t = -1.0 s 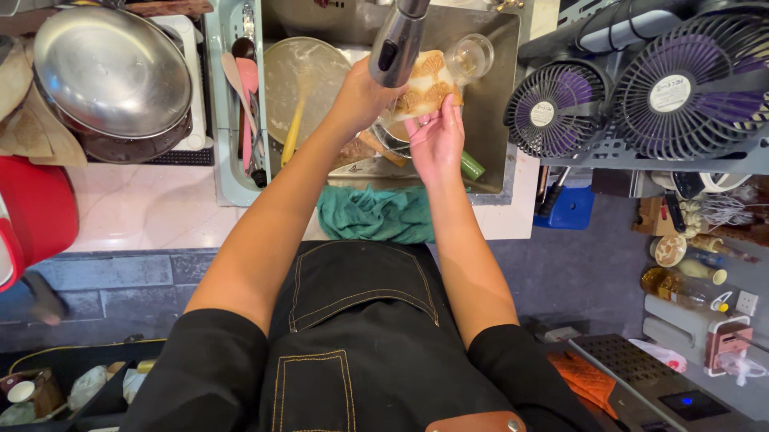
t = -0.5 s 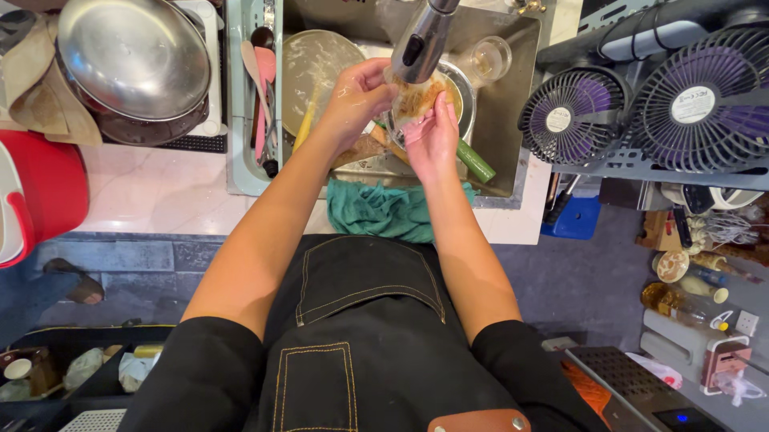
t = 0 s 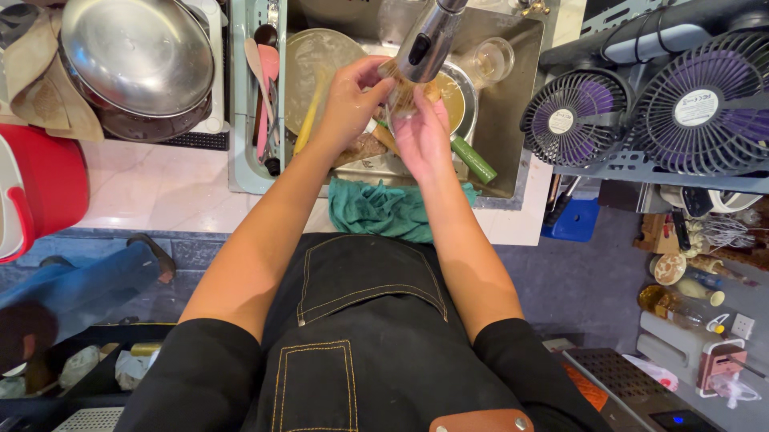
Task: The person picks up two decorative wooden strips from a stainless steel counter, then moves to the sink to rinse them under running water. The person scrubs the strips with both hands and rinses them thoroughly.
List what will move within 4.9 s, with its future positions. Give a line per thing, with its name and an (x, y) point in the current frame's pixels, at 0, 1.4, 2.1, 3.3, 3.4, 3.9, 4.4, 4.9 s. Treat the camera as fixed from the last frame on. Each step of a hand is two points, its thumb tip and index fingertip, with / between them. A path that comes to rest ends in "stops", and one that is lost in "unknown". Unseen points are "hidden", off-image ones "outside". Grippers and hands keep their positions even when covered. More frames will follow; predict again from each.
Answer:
beige strip with brown fan pattern: (402, 94) (411, 92) (397, 78) (409, 98) (401, 97) (395, 88) (438, 84) (399, 83)
left hand: (395, 83)/(397, 57) (387, 82)/(391, 86) (383, 68)/(395, 83) (399, 81)/(398, 91) (379, 85)/(382, 93) (335, 73)/(338, 79) (370, 66)/(379, 67) (331, 65)/(342, 65)
right hand: (420, 90)/(416, 75) (437, 88)/(429, 79) (404, 95)/(401, 81) (452, 98)/(428, 98) (452, 97)/(429, 85) (476, 95)/(454, 79) (521, 99)/(500, 76) (488, 92)/(465, 72)

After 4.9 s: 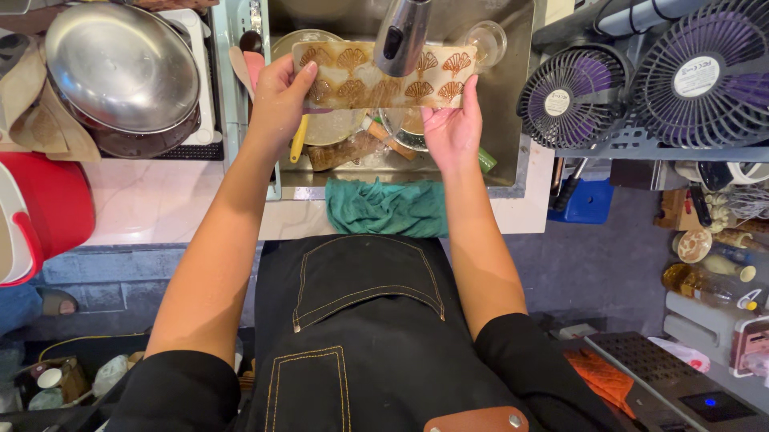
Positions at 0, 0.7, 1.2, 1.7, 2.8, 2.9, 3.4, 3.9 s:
beige strip with brown fan pattern: (384, 77) (395, 90) (395, 80) (388, 76) (373, 68) (376, 65) (405, 74) (372, 90)
left hand: (313, 65)/(325, 64) (368, 100)/(366, 84) (382, 97)/(369, 76) (386, 93)/(375, 75) (377, 89)/(376, 84) (382, 83)/(377, 85) (411, 110)/(414, 87) (335, 102)/(349, 98)
right hand: (477, 78)/(453, 59) (470, 85)/(442, 68) (477, 87)/(450, 72) (456, 91)/(440, 82) (405, 79)/(400, 75) (415, 78)/(402, 70) (433, 76)/(391, 75) (425, 73)/(384, 67)

